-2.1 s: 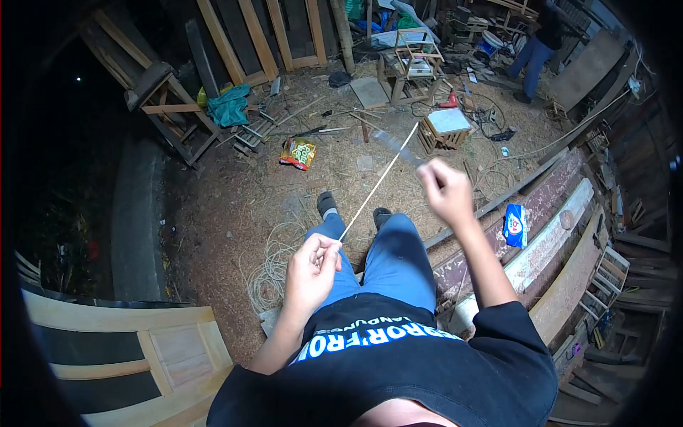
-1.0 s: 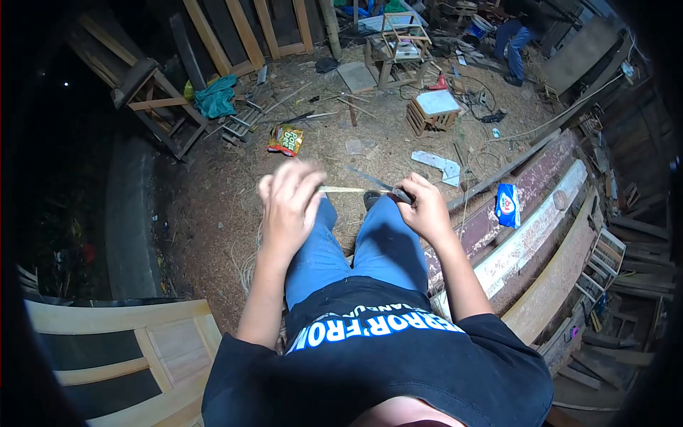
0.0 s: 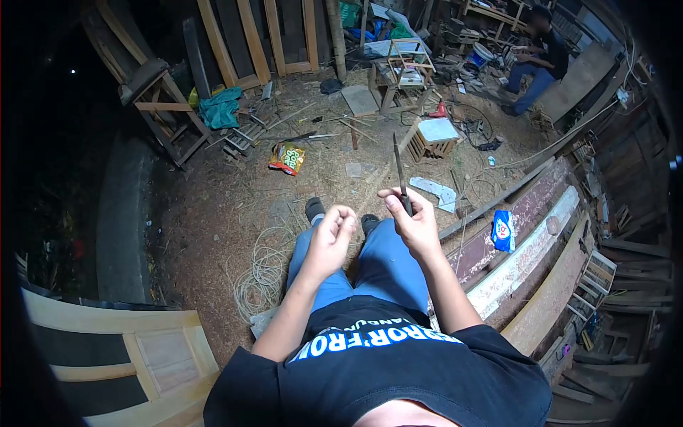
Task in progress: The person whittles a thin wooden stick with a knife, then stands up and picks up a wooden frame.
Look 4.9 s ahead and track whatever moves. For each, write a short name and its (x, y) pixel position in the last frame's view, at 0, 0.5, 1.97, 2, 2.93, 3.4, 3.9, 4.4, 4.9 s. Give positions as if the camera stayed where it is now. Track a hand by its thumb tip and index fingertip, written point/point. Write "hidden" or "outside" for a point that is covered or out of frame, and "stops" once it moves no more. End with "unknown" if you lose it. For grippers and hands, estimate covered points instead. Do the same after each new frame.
thin wooden stick: (376, 181) (384, 181) (374, 188) (371, 189) (365, 168) (369, 171) (373, 177) (362, 188) (352, 173)
knife with dark handle: (402, 181) (385, 179) (387, 195) (386, 193) (373, 176) (364, 194) (354, 211) (387, 187) (423, 167)
left hand: (351, 219)/(355, 219) (351, 230)/(357, 234) (339, 250)/(345, 258) (339, 252)/(344, 260) (338, 230)/(346, 245) (337, 231)/(341, 243) (330, 232)/(334, 238) (320, 247)/(322, 250) (319, 240)/(328, 245)
right hand: (385, 198)/(382, 197) (389, 194)/(391, 195) (395, 209)/(414, 214) (399, 202)/(417, 207) (377, 203)/(395, 206) (379, 199)/(395, 204) (374, 218)/(391, 221) (396, 199)/(412, 205) (424, 175)/(421, 186)

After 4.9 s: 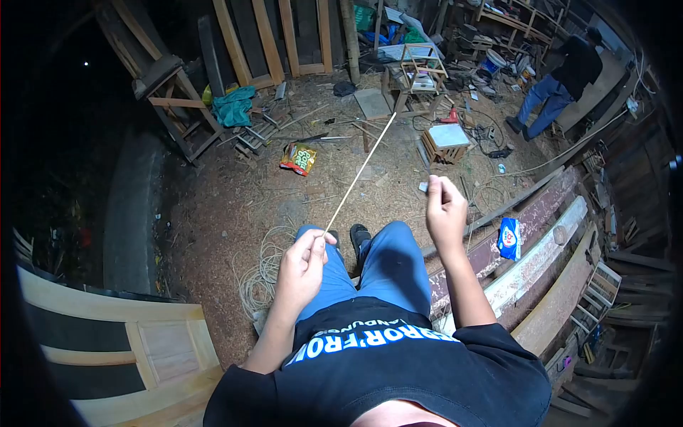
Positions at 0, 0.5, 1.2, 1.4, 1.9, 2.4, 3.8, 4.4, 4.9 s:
thin wooden stick: (359, 174) (364, 176) (379, 187) (368, 194) (382, 189) (384, 177) (410, 166) (417, 176) (400, 189)
knife with dark handle: (429, 171) (376, 186) (373, 210) (434, 163) (420, 149) (396, 207) (408, 185) (439, 170) (434, 167)
left hand: (324, 238)/(333, 243) (333, 241)/(340, 250) (338, 247)/(343, 261) (332, 249)/(336, 261) (348, 238)/(354, 247) (350, 228)/(355, 238) (377, 221)/(381, 232) (385, 224)/(388, 234) (366, 236)/(369, 243)
right hand: (430, 178)/(427, 190) (383, 199)/(402, 208) (389, 216)/(401, 218) (437, 159)/(431, 169) (408, 158)/(403, 164) (396, 207)/(401, 206) (425, 196)/(426, 195) (449, 181)/(448, 182) (443, 179)/(444, 180)

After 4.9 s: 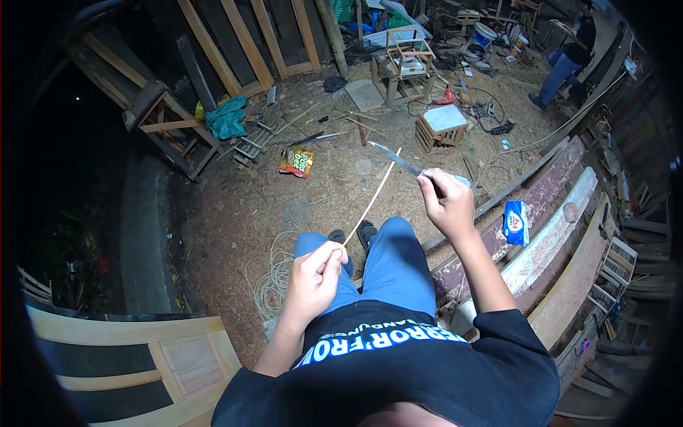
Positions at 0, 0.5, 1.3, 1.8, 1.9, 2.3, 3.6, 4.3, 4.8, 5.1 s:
thin wooden stick: (371, 200) (346, 223) (252, 225) (221, 237) (216, 241) (232, 265) (285, 206) (328, 208) (332, 197) (322, 207)
knife with dark handle: (410, 169) (396, 168) (341, 210) (303, 232) (295, 236) (297, 241) (285, 270) (317, 256) (318, 257) (325, 239)
left hand: (339, 254)/(343, 261) (313, 270)/(318, 275) (268, 234)/(268, 231) (240, 244)/(239, 240) (237, 249)/(232, 242) (227, 269)/(227, 264) (270, 283)/(278, 288) (294, 281)/(302, 288) (299, 273)/(308, 281) (294, 274)/(303, 282)
right hand: (421, 181)/(423, 182) (394, 185)/(391, 191) (336, 233)/(342, 234) (301, 262)/(309, 253) (295, 265)/(302, 255) (304, 262)/(308, 251) (300, 276)/(321, 275) (339, 253)/(354, 254) (336, 259)/(352, 259) (342, 247)/(358, 246)

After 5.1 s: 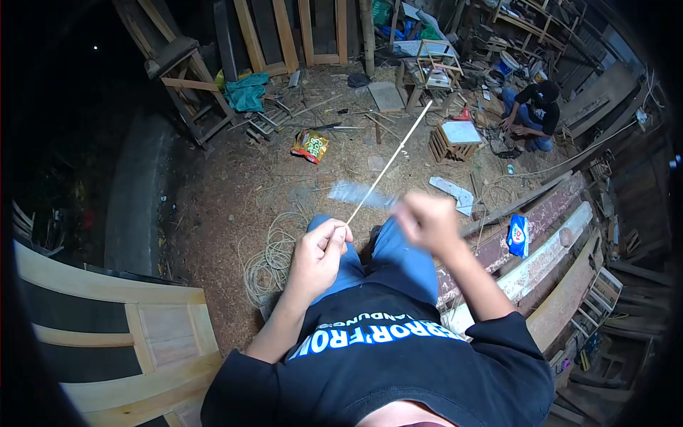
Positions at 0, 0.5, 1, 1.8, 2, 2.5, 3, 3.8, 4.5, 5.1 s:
thin wooden stick: (387, 165) (375, 176) (371, 163) (353, 157) (349, 174) (345, 177) (348, 173) (368, 175) (376, 157) (389, 161)
knife with dark handle: (379, 200) (429, 155) (388, 164) (363, 172) (377, 154) (400, 157) (353, 198) (418, 123) (358, 212) (367, 196)
left hand: (344, 229)/(350, 240) (335, 238)/(339, 244) (334, 223)/(334, 226) (322, 226)/(322, 229) (316, 238)/(314, 241) (311, 245)/(311, 249) (316, 241)/(319, 243) (323, 235)/(326, 235) (335, 226)/(341, 227) (343, 229)/(349, 229)
right hand: (395, 209)/(409, 211) (421, 152)/(421, 159) (390, 168)/(393, 168) (378, 186)/(390, 187) (389, 173)/(398, 176) (402, 154)/(399, 163) (371, 202)/(379, 209) (413, 141)/(409, 149) (373, 217)/(376, 214) (385, 207)/(402, 208)

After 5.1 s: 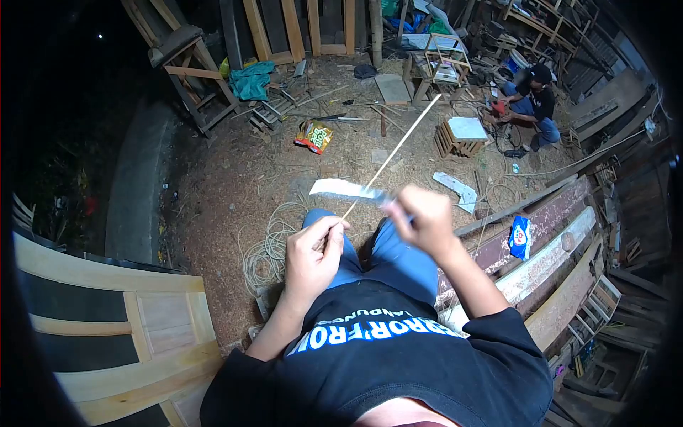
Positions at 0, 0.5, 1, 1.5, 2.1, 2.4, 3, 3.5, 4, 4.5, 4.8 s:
thin wooden stick: (390, 158) (392, 166) (370, 167) (378, 164) (378, 151) (371, 154) (364, 160) (359, 175) (369, 192) (365, 182) (359, 173)
knife with dark handle: (365, 193) (367, 213) (426, 148) (398, 129) (365, 199) (370, 186) (385, 169) (395, 150) (415, 140) (393, 153) (356, 198)
left hand: (339, 227)/(345, 227) (334, 230)/(340, 232) (330, 231)/(337, 235) (344, 221)/(351, 222) (345, 215)/(352, 217) (338, 217)/(345, 219) (335, 224)/(342, 227) (326, 235)/(332, 237) (331, 243)/(335, 247) (334, 231)/(340, 233) (327, 225)/(332, 225)
right hand: (384, 205)/(401, 208) (387, 214)/(401, 216) (427, 149)/(422, 157) (391, 145)/(390, 157) (383, 201)/(397, 206) (387, 194)/(399, 198) (393, 178)/(410, 184) (404, 167)/(418, 178) (414, 157)/(406, 169) (394, 162)/(390, 167) (369, 207)/(375, 207)

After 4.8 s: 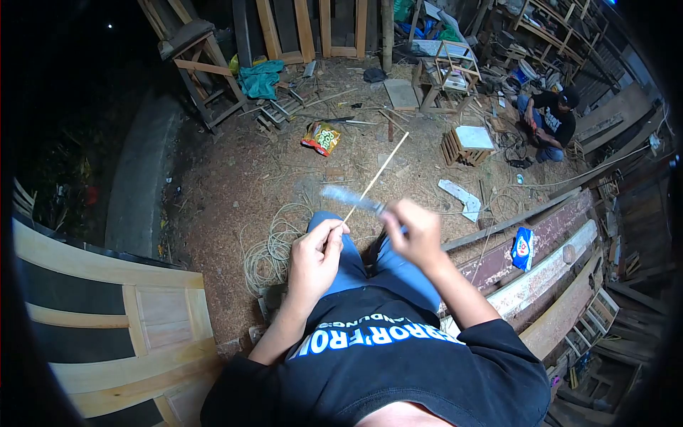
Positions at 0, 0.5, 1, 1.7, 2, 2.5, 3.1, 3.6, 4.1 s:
thin wooden stick: (375, 179) (382, 184) (377, 191) (376, 186) (374, 173) (388, 184) (405, 183) (409, 207) (373, 220)
knife with dark handle: (369, 205) (367, 217) (376, 215) (375, 219) (368, 213) (388, 190) (373, 226) (468, 181) (443, 231)
left hand: (339, 230)/(344, 231) (341, 235)/(347, 238) (339, 240)/(344, 242) (339, 236)/(343, 240) (340, 230)/(345, 233) (350, 233)/(354, 233) (361, 233)/(366, 237) (364, 243)/(367, 244) (360, 224)/(361, 219)
right hand: (383, 215)/(388, 214) (384, 227)/(396, 225) (395, 218)/(401, 222) (386, 225)/(400, 223) (380, 230)/(395, 227) (400, 203)/(417, 211) (388, 234)/(408, 236) (470, 187)/(467, 196) (441, 238)/(444, 235)

